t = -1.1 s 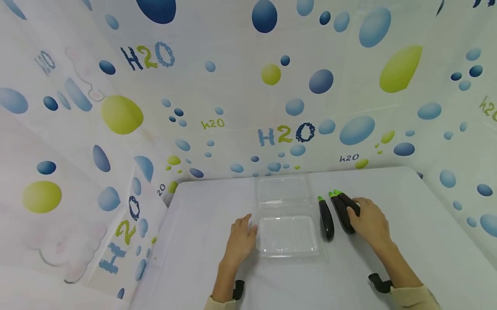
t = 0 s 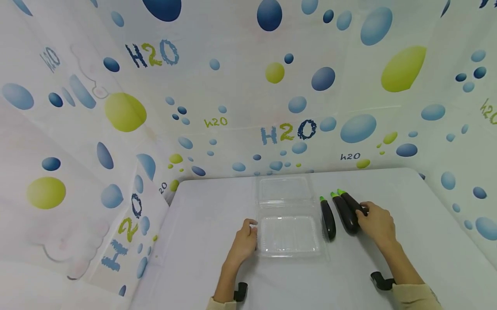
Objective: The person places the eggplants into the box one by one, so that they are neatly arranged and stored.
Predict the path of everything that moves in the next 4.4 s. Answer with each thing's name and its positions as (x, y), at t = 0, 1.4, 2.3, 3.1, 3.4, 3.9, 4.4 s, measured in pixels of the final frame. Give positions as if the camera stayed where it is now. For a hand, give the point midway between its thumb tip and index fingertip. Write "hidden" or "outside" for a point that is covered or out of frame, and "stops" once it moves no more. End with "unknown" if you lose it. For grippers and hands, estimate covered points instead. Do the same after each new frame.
dark eggplant with green stem: (353, 202) (347, 190) (335, 192) (319, 193) (314, 195) (306, 198) (296, 202)
right hand: (353, 208) (349, 194) (336, 195) (322, 196) (317, 196) (308, 198) (298, 201)

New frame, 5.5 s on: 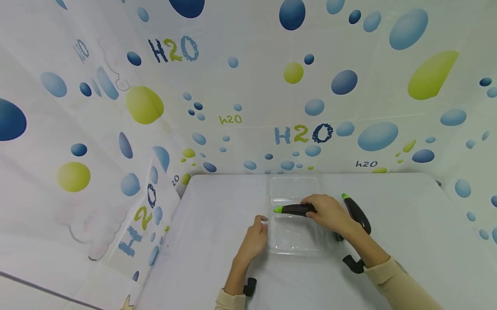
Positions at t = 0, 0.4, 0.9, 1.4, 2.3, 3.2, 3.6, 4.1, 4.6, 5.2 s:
right hand: (298, 209) (297, 213) (296, 214) (297, 217) (294, 215) (307, 193) (321, 191) (335, 195) (347, 202) (353, 211)

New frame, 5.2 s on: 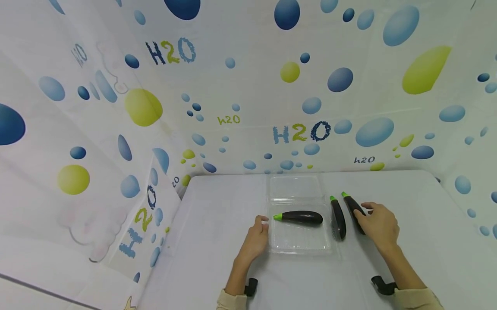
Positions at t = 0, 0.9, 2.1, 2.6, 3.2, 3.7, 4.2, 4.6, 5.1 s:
dark eggplant with green stem: (356, 213) (355, 217) (355, 208) (355, 203) (350, 198) (338, 192) (324, 192) (317, 194) (307, 201)
right hand: (353, 209) (353, 215) (353, 207) (353, 202) (348, 198) (336, 194) (325, 195) (317, 196) (308, 203)

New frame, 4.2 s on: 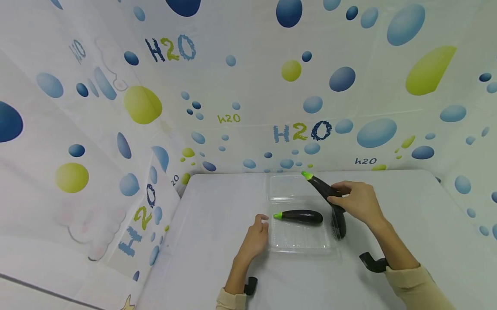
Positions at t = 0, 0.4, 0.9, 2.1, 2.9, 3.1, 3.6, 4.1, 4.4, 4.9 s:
dark eggplant with green stem: (325, 189) (317, 192) (307, 199) (298, 219) (297, 222) (297, 223) (296, 224) (297, 226) stops
right hand: (325, 193) (317, 194) (308, 201) (297, 219) (296, 223) (297, 224) (297, 226) (295, 223) (298, 216) (314, 200)

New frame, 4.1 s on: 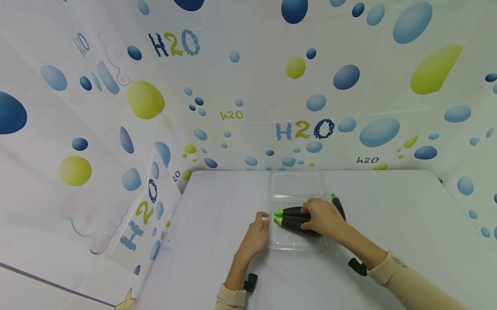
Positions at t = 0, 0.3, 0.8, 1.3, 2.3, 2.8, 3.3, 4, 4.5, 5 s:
dark eggplant with green stem: (339, 208) (339, 208) (339, 208) (339, 208) (342, 217) (341, 216) (341, 217) (343, 215) (344, 208) (343, 184)
right hand: (296, 221) (299, 214) (315, 198) (333, 194) (338, 212) (335, 216) (335, 218) (339, 215) (341, 209) (340, 202)

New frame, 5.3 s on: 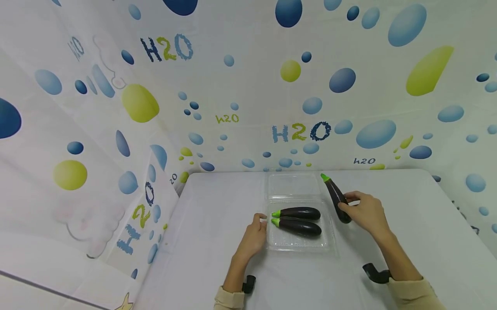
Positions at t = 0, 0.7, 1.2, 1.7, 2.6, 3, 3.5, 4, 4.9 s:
dark eggplant with green stem: (337, 199) (329, 197) (323, 197) (316, 201) (299, 218) (297, 224) (297, 232) (298, 237) (297, 240)
right hand: (336, 200) (327, 198) (321, 198) (315, 202) (300, 218) (297, 225) (298, 233) (299, 238) (298, 240)

